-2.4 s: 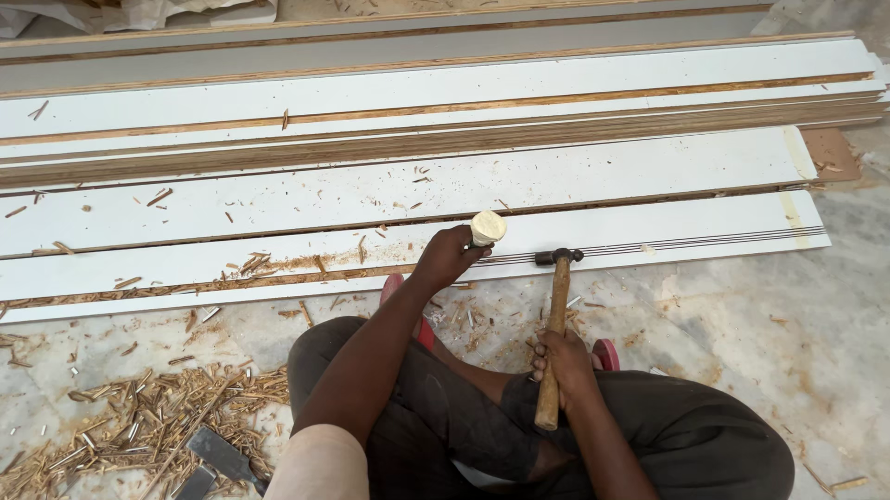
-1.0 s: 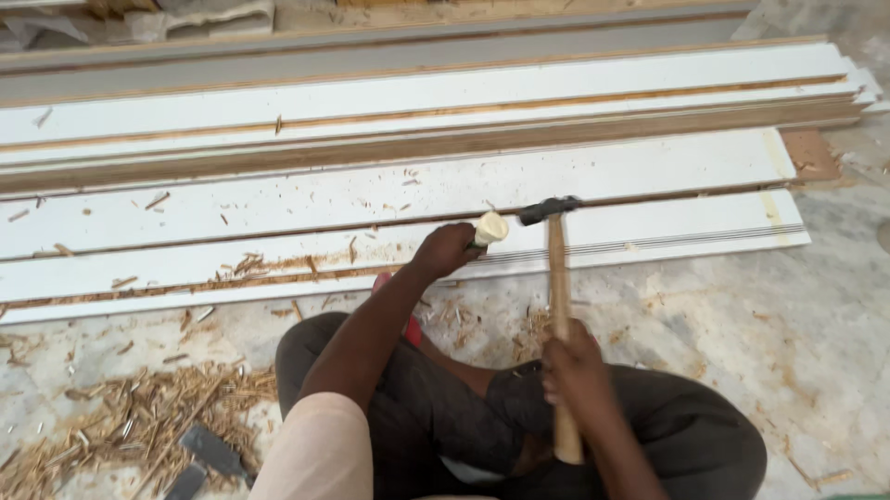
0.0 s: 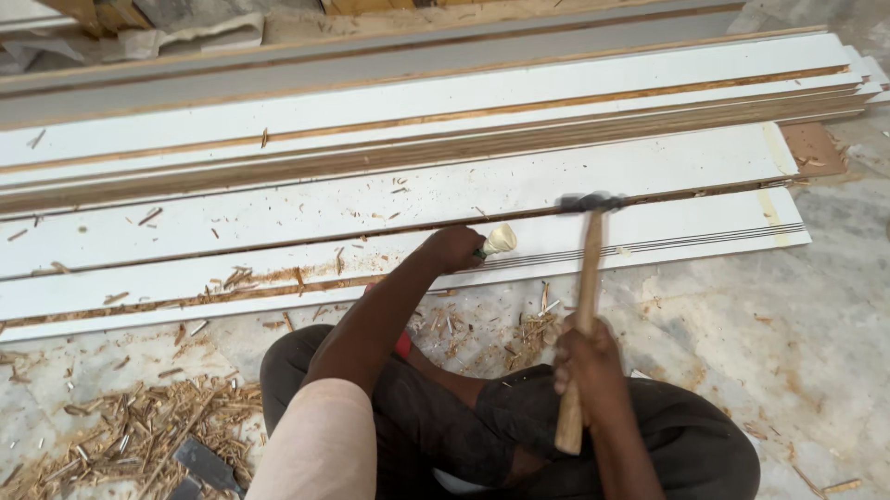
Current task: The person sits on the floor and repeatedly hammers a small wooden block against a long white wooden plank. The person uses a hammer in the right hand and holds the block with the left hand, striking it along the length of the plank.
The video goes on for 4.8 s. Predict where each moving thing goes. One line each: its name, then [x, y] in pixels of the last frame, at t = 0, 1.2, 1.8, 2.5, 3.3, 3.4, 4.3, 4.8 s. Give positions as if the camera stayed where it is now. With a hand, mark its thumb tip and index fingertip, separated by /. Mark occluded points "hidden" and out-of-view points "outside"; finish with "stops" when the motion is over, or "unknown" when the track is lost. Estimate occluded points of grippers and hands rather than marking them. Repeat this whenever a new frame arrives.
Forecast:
ball-peen hammer with wooden handle: [587, 306] [518, 343] [530, 327] [528, 325] [543, 296] [565, 268] [571, 295] [592, 290]
chisel with cream-capped handle: [481, 247] [443, 272] [430, 234] [438, 246] [439, 245] [440, 245] [456, 254] [459, 253]
left hand: [479, 264]/[479, 255] [435, 277]/[435, 273] [440, 248]/[437, 237] [446, 259]/[447, 245] [447, 256]/[445, 248] [447, 257]/[445, 249] [455, 267]/[456, 257] [457, 265]/[457, 256]
right hand: [566, 334]/[566, 326] [505, 359]/[507, 358] [518, 345]/[519, 348] [514, 342]/[519, 345] [524, 334]/[528, 332] [536, 330]/[543, 324] [542, 330]/[545, 322] [551, 324]/[555, 318]

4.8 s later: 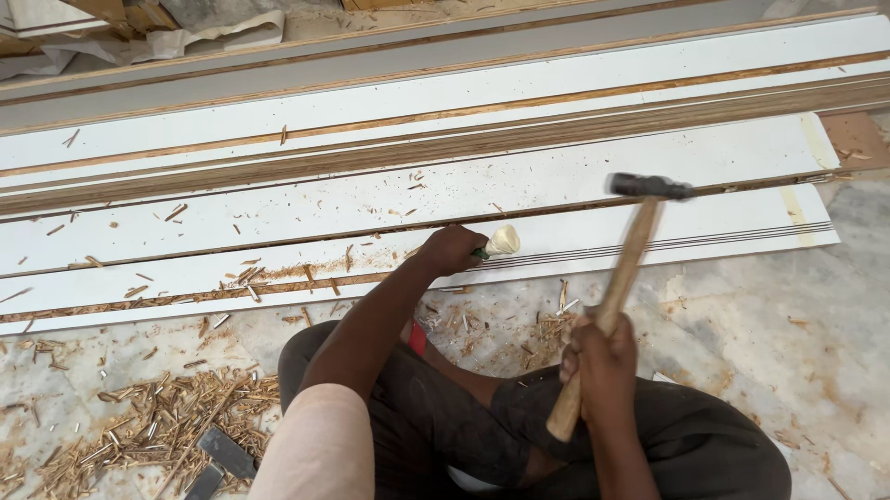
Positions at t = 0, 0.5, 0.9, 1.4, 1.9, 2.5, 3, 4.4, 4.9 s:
ball-peen hammer with wooden handle: [617, 292] [627, 286] [541, 306] [592, 306] [628, 291] [617, 289] [617, 292] [537, 308] [547, 304]
chisel with cream-capped handle: [481, 250] [478, 250] [428, 248] [467, 245] [467, 247] [471, 248] [458, 249] [454, 246] [449, 247]
left hand: [478, 262]/[479, 253] [473, 262]/[473, 254] [434, 260]/[429, 252] [468, 259]/[467, 249] [466, 261]/[468, 248] [465, 261]/[466, 252] [457, 262]/[459, 251] [454, 260]/[452, 248] [448, 259]/[448, 249]
right hand: [573, 326]/[578, 320] [581, 324]/[586, 314] [528, 339]/[528, 331] [569, 328]/[572, 324] [595, 324]/[597, 316] [565, 330]/[567, 329] [574, 323]/[578, 317] [520, 335]/[522, 330] [528, 333]/[531, 326]

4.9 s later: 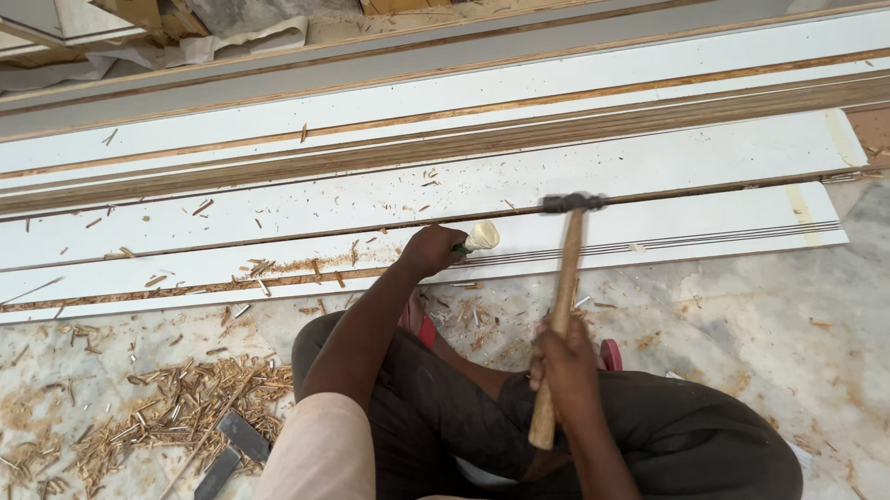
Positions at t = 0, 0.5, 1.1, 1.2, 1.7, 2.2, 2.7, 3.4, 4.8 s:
ball-peen hammer with wooden handle: [562, 306] [532, 316] [562, 313] [563, 312] [553, 316] [571, 317] [587, 305] [521, 336] [522, 329]
chisel with cream-capped handle: [466, 246] [430, 245] [452, 237] [448, 236] [457, 239] [487, 250] [483, 251] [460, 254] [466, 248]
left hand: [464, 258]/[464, 247] [431, 260]/[428, 252] [461, 250]/[456, 238] [460, 246]/[453, 236] [465, 253]/[462, 243] [485, 263]/[486, 253] [483, 262]/[482, 252] [462, 263]/[463, 257] [470, 261]/[472, 251]
right hand: [541, 334]/[544, 327] [514, 343]/[518, 341] [541, 334]/[544, 333] [542, 337]/[545, 335] [536, 343]/[538, 338] [551, 345]/[555, 339] [559, 340]/[563, 329] [505, 357]/[508, 351] [501, 354]/[504, 350]

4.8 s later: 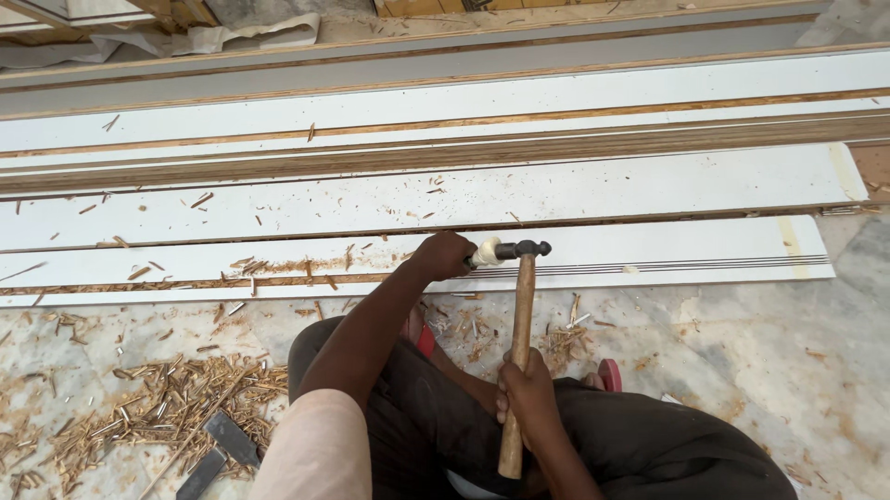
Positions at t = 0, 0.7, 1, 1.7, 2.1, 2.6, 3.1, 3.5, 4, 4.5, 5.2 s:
ball-peen hammer with wooden handle: [521, 340] [555, 320] [579, 331] [516, 363] [578, 359] [567, 350] [601, 338] [593, 325] [595, 319] [624, 324] [613, 317]
chisel with cream-capped handle: [466, 258] [436, 263] [380, 257] [369, 267] [446, 272] [442, 279] [432, 285] [419, 281] [433, 283] [436, 284] [510, 220]
long white plank with scored lines and partly chiselled groove: [391, 262] [391, 262] [391, 262] [391, 262] [391, 262] [391, 262] [391, 262] [424, 255] [431, 261] [477, 258] [464, 256]
left hand: [470, 271]/[471, 262] [432, 272]/[435, 266] [376, 268]/[387, 254] [373, 281]/[373, 263] [450, 288]/[442, 276] [438, 293]/[445, 279] [425, 290]/[432, 286] [426, 308]/[427, 246] [429, 320]/[441, 252] [434, 317]/[463, 258] [521, 236]/[518, 222]
right hand: [500, 365]/[503, 361] [535, 346]/[538, 343] [547, 334]/[550, 350] [501, 368]/[502, 372] [559, 356]/[559, 359] [550, 344]/[548, 352] [584, 332]/[579, 332] [579, 329]/[580, 344] [579, 322]/[580, 329] [608, 322]/[606, 329] [596, 318]/[596, 334]

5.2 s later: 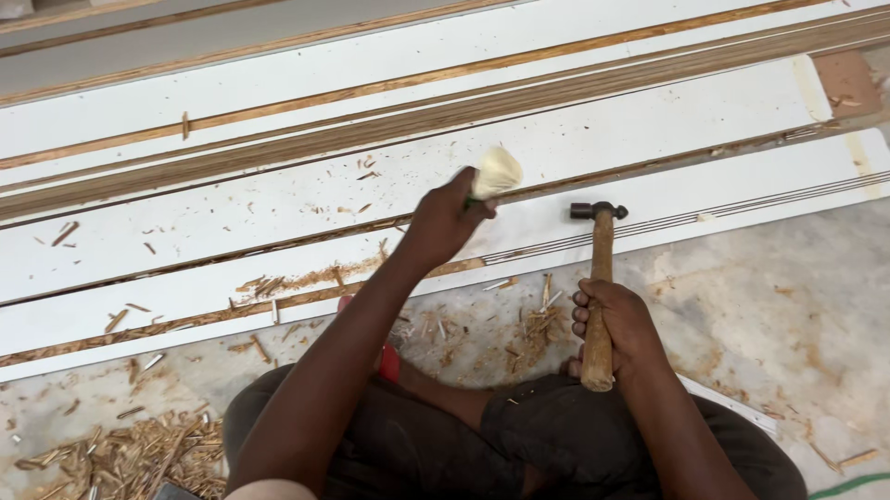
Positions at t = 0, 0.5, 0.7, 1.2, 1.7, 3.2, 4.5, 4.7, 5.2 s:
ball-peen hammer with wooden handle: [601, 281] [586, 283] [599, 271] [683, 274] [682, 306] [617, 337] [620, 327] [617, 327] [607, 328]
chisel with cream-capped handle: [480, 189] [496, 221] [505, 219] [511, 226] [516, 232] [509, 239] [535, 222] stops
left hand: [495, 207]/[489, 189] [509, 233]/[510, 213] [520, 231]/[512, 206] [520, 240]/[512, 225] [520, 248]/[511, 237] [517, 252]/[505, 240] [553, 235]/[533, 231] stops
right hand: [584, 284]/[585, 300] [569, 285]/[570, 292] [580, 273]/[581, 288] [669, 285]/[653, 281] [656, 344]/[651, 330] [600, 354]/[592, 349] [597, 347]/[595, 336] [595, 344]/[592, 333] [586, 348]/[583, 336]

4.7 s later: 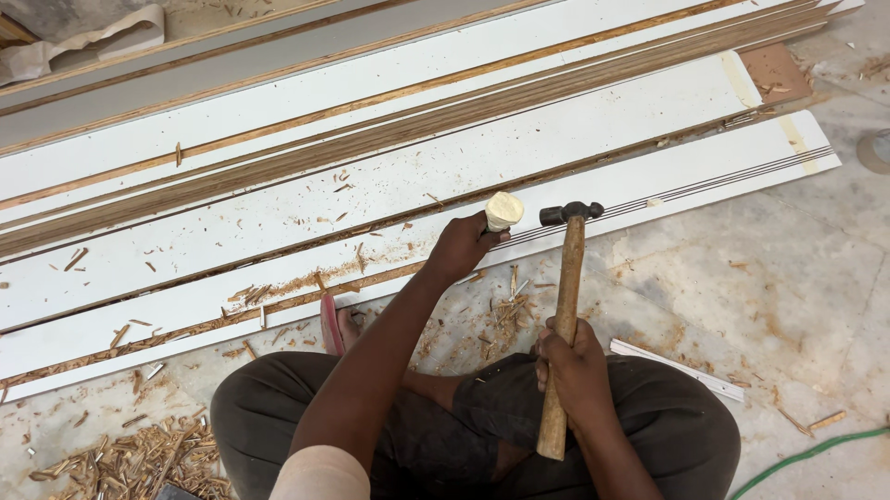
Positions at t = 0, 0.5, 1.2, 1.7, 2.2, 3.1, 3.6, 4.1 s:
ball-peen hammer with wooden handle: [566, 314] [556, 315] [556, 310] [559, 312] [579, 311] [616, 295] [617, 290] [631, 271]
chisel with cream-capped handle: [492, 224] [493, 225] [491, 224] [492, 225] [497, 223] [511, 222] [500, 221] [490, 223]
right hand: [545, 332]/[546, 323] [536, 335]/[536, 326] [539, 346]/[548, 338] [536, 342]/[544, 337] [566, 332]/[567, 327] [597, 315]/[598, 305] [594, 315]/[596, 307] [602, 301]/[605, 292]

